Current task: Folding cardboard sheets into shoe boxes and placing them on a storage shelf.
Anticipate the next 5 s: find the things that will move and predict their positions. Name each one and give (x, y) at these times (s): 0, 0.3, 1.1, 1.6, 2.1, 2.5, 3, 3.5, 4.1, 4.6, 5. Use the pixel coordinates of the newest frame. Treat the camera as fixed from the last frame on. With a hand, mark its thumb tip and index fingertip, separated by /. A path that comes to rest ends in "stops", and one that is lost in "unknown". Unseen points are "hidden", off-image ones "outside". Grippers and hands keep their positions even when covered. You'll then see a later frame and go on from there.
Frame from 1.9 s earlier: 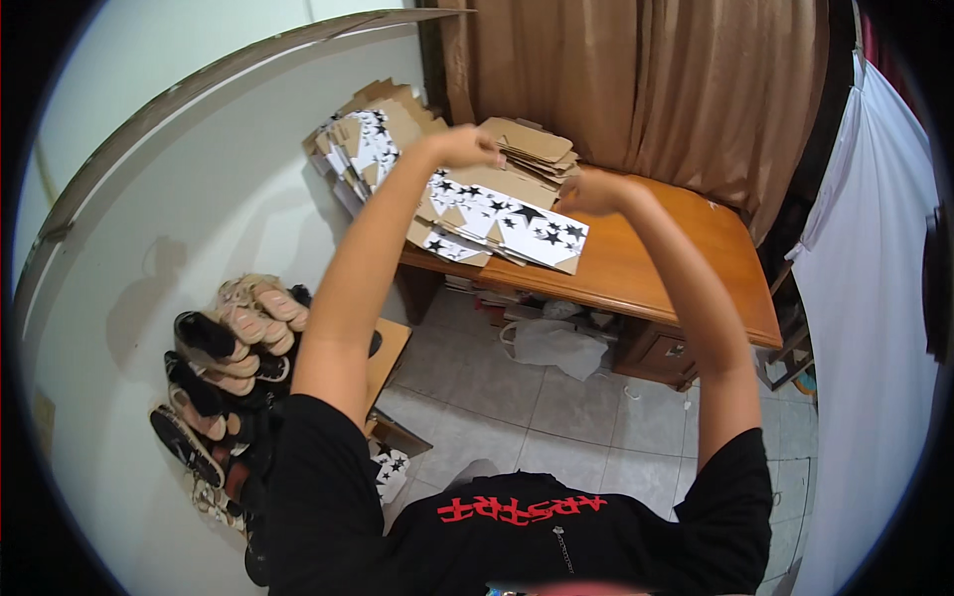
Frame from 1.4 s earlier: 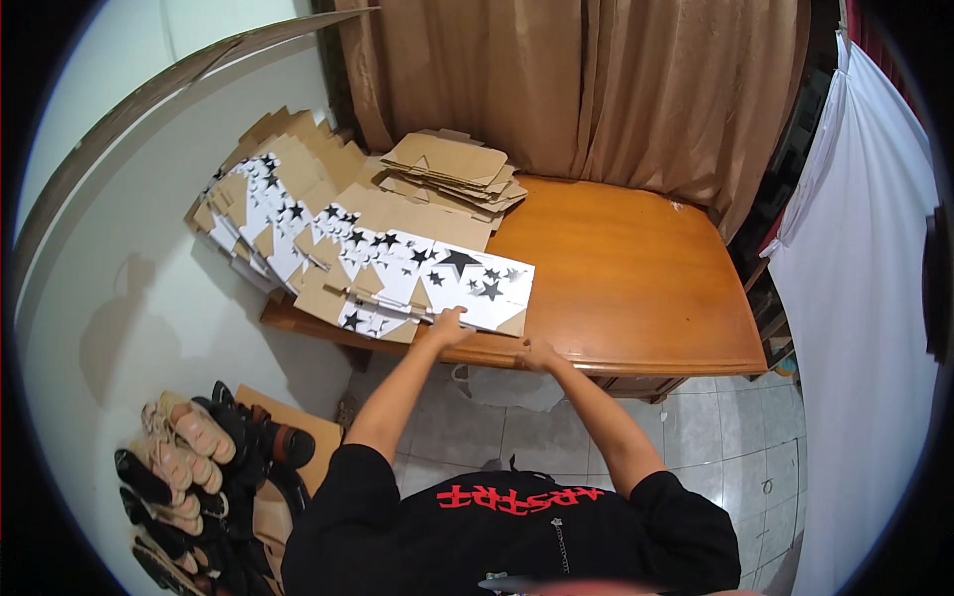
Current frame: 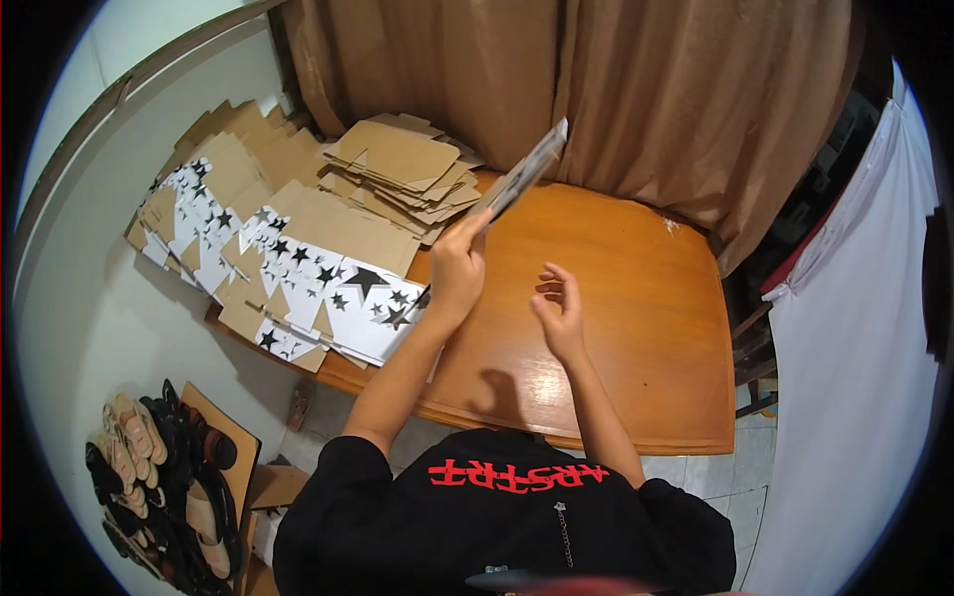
white star-patterned cardboard shoe box: (484, 216) (562, 222) (523, 259) (504, 272) (538, 281) (548, 300) (542, 299) (547, 298) (550, 302) stops
left hand: (482, 239)/(488, 216) (503, 223)/(514, 231) (473, 272)/(473, 267) (459, 296)/(457, 287) (481, 306)/(467, 284) (490, 275)/(485, 256) (465, 286)/(468, 295) (464, 274)/(458, 275) (477, 291)/(477, 298) (484, 300)/(490, 300) (481, 309)/(484, 306)
right hand: (536, 299)/(552, 265) (521, 332)/(560, 291) (593, 319)/(593, 314) (547, 334)/(553, 320) (599, 268)/(601, 265) (583, 257)/(586, 256) (629, 325)/(660, 296) (635, 328)/(656, 321) (649, 344)/(627, 341) (645, 339)/(616, 336) (621, 337)/(601, 336)

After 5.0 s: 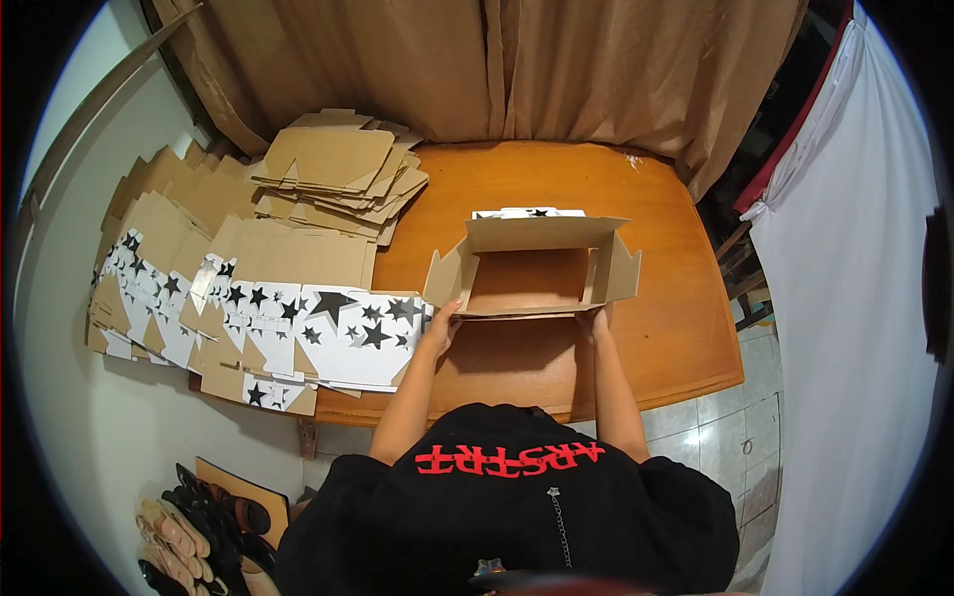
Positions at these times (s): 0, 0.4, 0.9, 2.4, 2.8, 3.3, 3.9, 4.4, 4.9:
left hand: (456, 302)/(458, 294) (456, 296)/(451, 294) (453, 270)/(462, 257) (511, 317)/(495, 288) (511, 329)/(491, 282) (494, 307)/(471, 263) (499, 322)/(485, 284) (493, 355)/(495, 310) (489, 282)/(474, 266)
right hand: (607, 290)/(586, 292) (609, 302)/(603, 302) (600, 237)/(614, 222) (627, 259)/(622, 261) (557, 287)/(587, 245) (552, 283)/(589, 246) (548, 278)/(589, 246) (548, 276)/(590, 247) (572, 252)/(582, 248)

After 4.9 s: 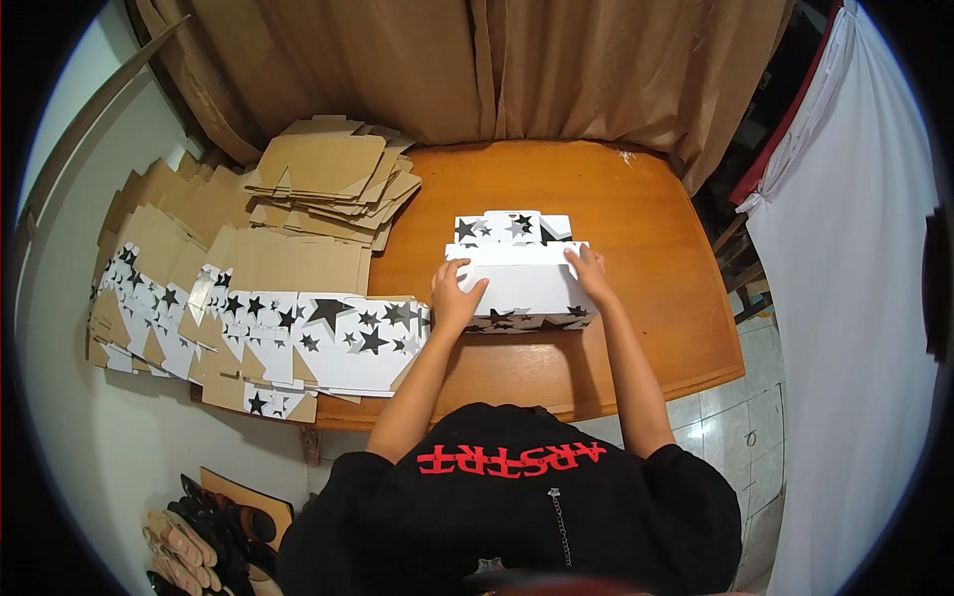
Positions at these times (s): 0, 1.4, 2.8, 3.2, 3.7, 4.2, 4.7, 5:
white star-patterned cardboard shoe box: (517, 280) (521, 280) (563, 275) (535, 282) (529, 280) stops
left hand: (486, 283)/(471, 268) (472, 337)/(439, 300) (558, 306)/(573, 288) (493, 299)/(490, 284) (464, 298)/(460, 294) (489, 305)/(480, 292) stops
right hand: (569, 252)/(579, 247) (526, 268)/(557, 240) (648, 292)/(624, 292) (604, 282)/(605, 273) (578, 294)/(593, 277) (564, 295)/(591, 261) (593, 235)/(607, 233) (614, 245)/(599, 244)

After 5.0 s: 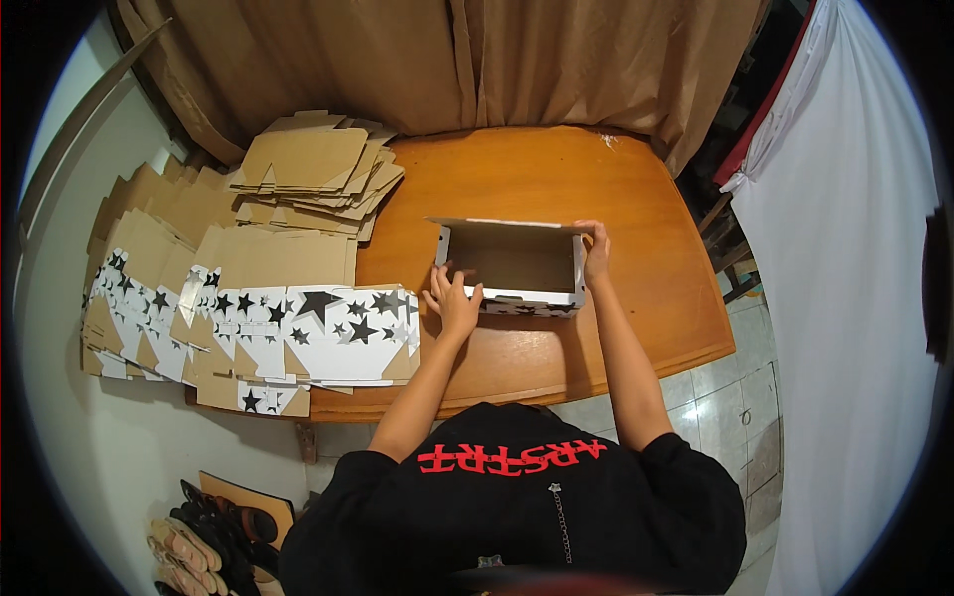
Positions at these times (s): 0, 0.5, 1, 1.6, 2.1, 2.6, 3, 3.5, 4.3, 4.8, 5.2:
left hand: (479, 291)/(471, 278) (492, 325)/(484, 310) (476, 334)/(486, 312) (471, 302)/(468, 279) (467, 277)/(446, 254) (468, 281)/(450, 265) (476, 297)/(459, 277) (495, 301)/(492, 280) stops
right hand: (596, 225)/(581, 225) (533, 308)/(544, 290) (519, 307)/(535, 282) (523, 290)/(540, 269) (526, 288)/(541, 269) (531, 290)/(544, 271) (533, 302)/(541, 273) (514, 303)/(528, 275) (511, 295)/(519, 277) (513, 292)/(530, 280) (540, 243)/(559, 226)

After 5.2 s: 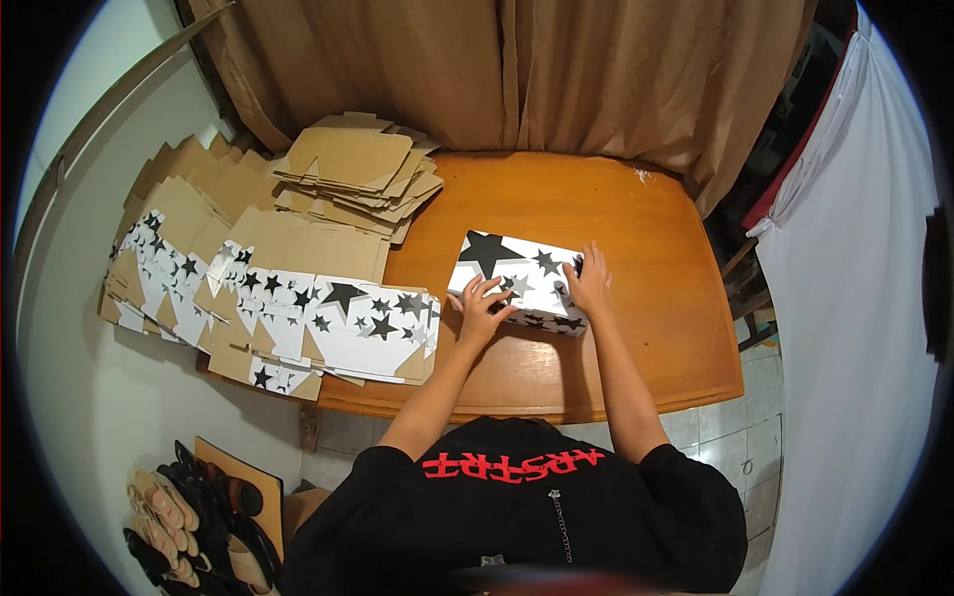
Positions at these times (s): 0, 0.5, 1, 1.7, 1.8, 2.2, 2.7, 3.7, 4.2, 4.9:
white star-patterned cardboard shoe box: (520, 279) (519, 303) (457, 311) hidden hidden hidden hidden hidden hidden hidden
left hand: (517, 312)/(511, 297) (481, 330)/(468, 319) (446, 390)/(409, 357) unknown
right hand: (564, 267)/(584, 253) (559, 346)/(563, 326) (493, 396)/(506, 350) outside unknown

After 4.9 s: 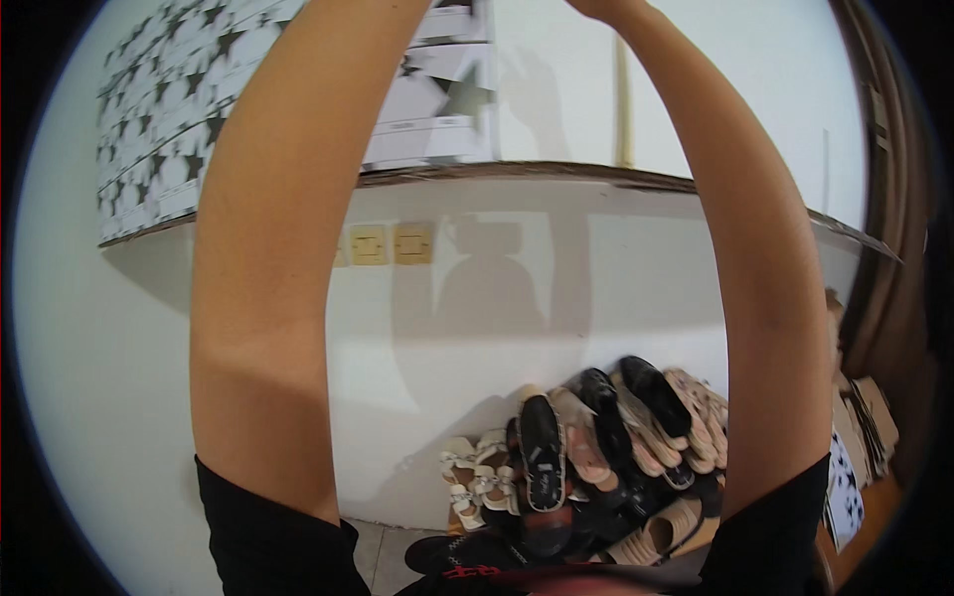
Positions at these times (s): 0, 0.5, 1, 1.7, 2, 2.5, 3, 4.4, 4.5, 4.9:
white star-patterned cardboard shoe box: (845, 484) (845, 484) (845, 484) (827, 479) (827, 479) (829, 480) (883, 466) hidden hidden hidden
right hand: outside (848, 266)/(841, 244) (862, 504)/(865, 492) (821, 539)/(826, 547) stops

